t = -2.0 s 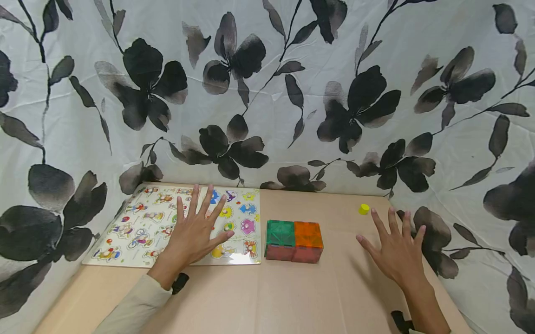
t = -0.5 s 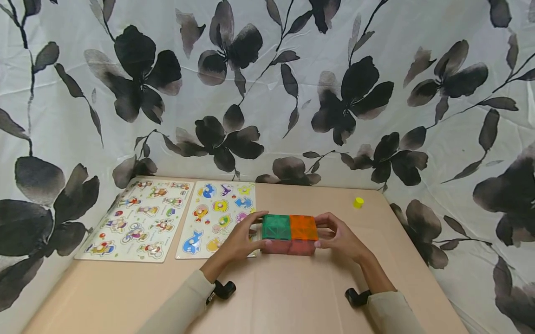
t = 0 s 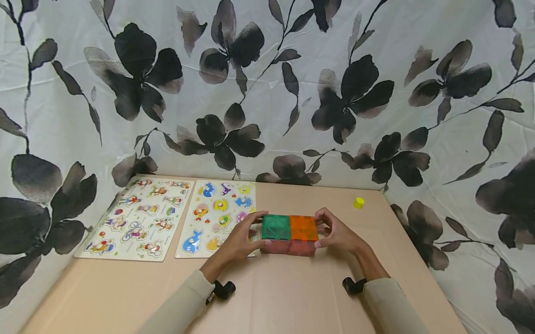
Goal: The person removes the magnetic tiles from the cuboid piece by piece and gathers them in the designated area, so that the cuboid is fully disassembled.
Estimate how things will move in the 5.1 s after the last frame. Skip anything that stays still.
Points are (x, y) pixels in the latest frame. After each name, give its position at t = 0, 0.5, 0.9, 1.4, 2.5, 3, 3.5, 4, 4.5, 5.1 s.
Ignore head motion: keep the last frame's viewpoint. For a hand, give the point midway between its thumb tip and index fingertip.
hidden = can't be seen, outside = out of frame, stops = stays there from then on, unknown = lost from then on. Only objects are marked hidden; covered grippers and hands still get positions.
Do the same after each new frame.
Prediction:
green square magnetic tile: hidden hidden hidden (318, 230) (327, 238) (334, 218) (326, 213) stops
right hand: (312, 232) (314, 232) (312, 231) (311, 233) (332, 232) (342, 214) (335, 208) (335, 210) (323, 221) (311, 232)

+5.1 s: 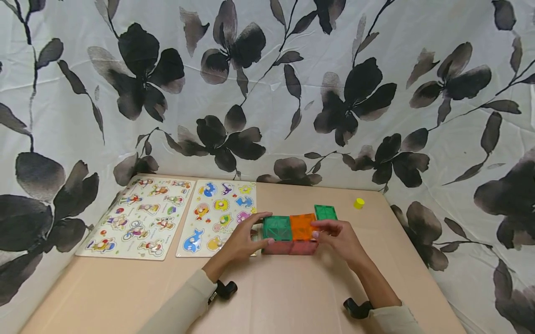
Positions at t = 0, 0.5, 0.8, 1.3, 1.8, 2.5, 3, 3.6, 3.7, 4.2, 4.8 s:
orange square magnetic tile: (304, 227) (306, 221) (327, 210) (351, 210) (352, 217) stops
pink square magnetic tile: (304, 248) (304, 248) (304, 248) (304, 248) (304, 248) (304, 248) (304, 248) (304, 247) (306, 246) (335, 226) (371, 215)
right hand: (311, 232) (319, 221) (340, 212) (362, 211) (365, 218) (352, 221) (313, 247) (311, 249) (314, 248) (344, 229) (381, 215)

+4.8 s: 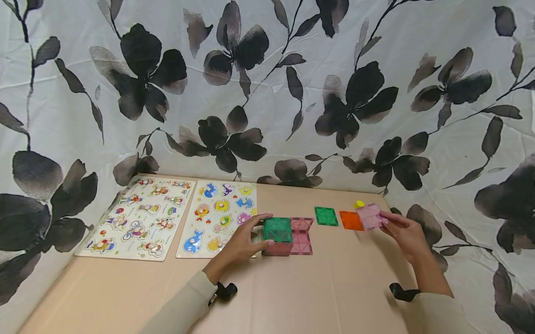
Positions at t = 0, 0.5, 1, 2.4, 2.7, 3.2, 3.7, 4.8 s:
pink square magnetic tile: (371, 217) (381, 222) stops
pink square magnetic tile: (302, 225) (302, 225) (302, 225) (300, 225) (303, 219) (326, 222) (333, 239) hidden
right hand: (381, 217) (391, 221) (391, 223) (302, 227) (310, 220) (333, 225) (342, 240) (304, 242)

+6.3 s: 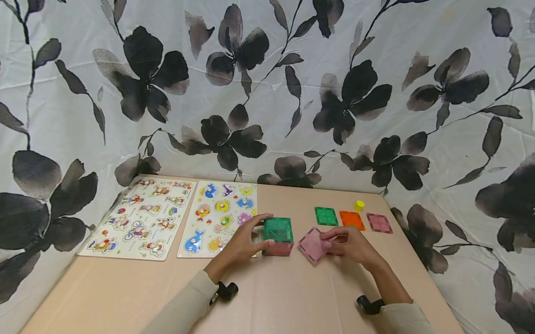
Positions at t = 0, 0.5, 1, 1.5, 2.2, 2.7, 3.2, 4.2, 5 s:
pink square magnetic tile: (314, 246) (337, 235) (362, 240) (364, 247) stops
green square magnetic tile: (278, 230) (278, 230) (278, 230) (278, 230) (278, 230) (278, 230) (278, 228) (295, 215) (352, 221)
right hand: (324, 243) (350, 237) (373, 243) (378, 251) (336, 237) (292, 235) (286, 232) (306, 219) (364, 227)

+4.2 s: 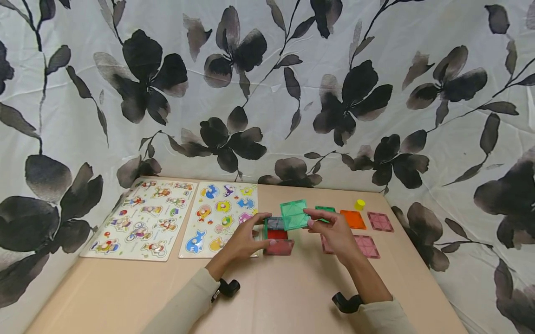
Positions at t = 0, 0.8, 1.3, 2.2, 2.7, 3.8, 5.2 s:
green square magnetic tile: (295, 214) (352, 220) (383, 229) (393, 247) stops
pink square magnetic tile: (279, 248) (279, 248) (279, 248) (279, 248) (279, 248) (279, 248) (326, 268)
right hand: (306, 217) (364, 225) (396, 233) (406, 249) (376, 236) (285, 250) (337, 275)

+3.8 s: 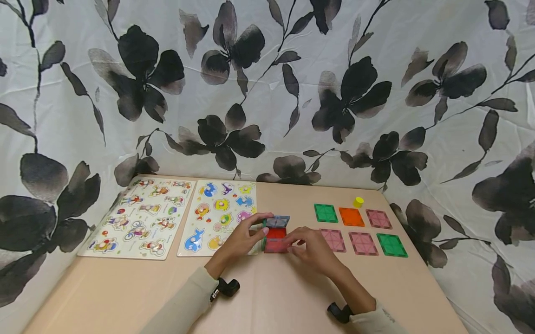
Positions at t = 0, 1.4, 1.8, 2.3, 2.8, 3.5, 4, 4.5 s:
pink square magnetic tile: (278, 246) (325, 266) stops
blue square magnetic tile: (278, 222) (278, 222) (278, 222) (278, 222) (278, 222) (276, 220) (284, 212) (307, 219)
right hand: (284, 248) (336, 273) (341, 280) (328, 258) (292, 230) (283, 218) (293, 211) (318, 221)

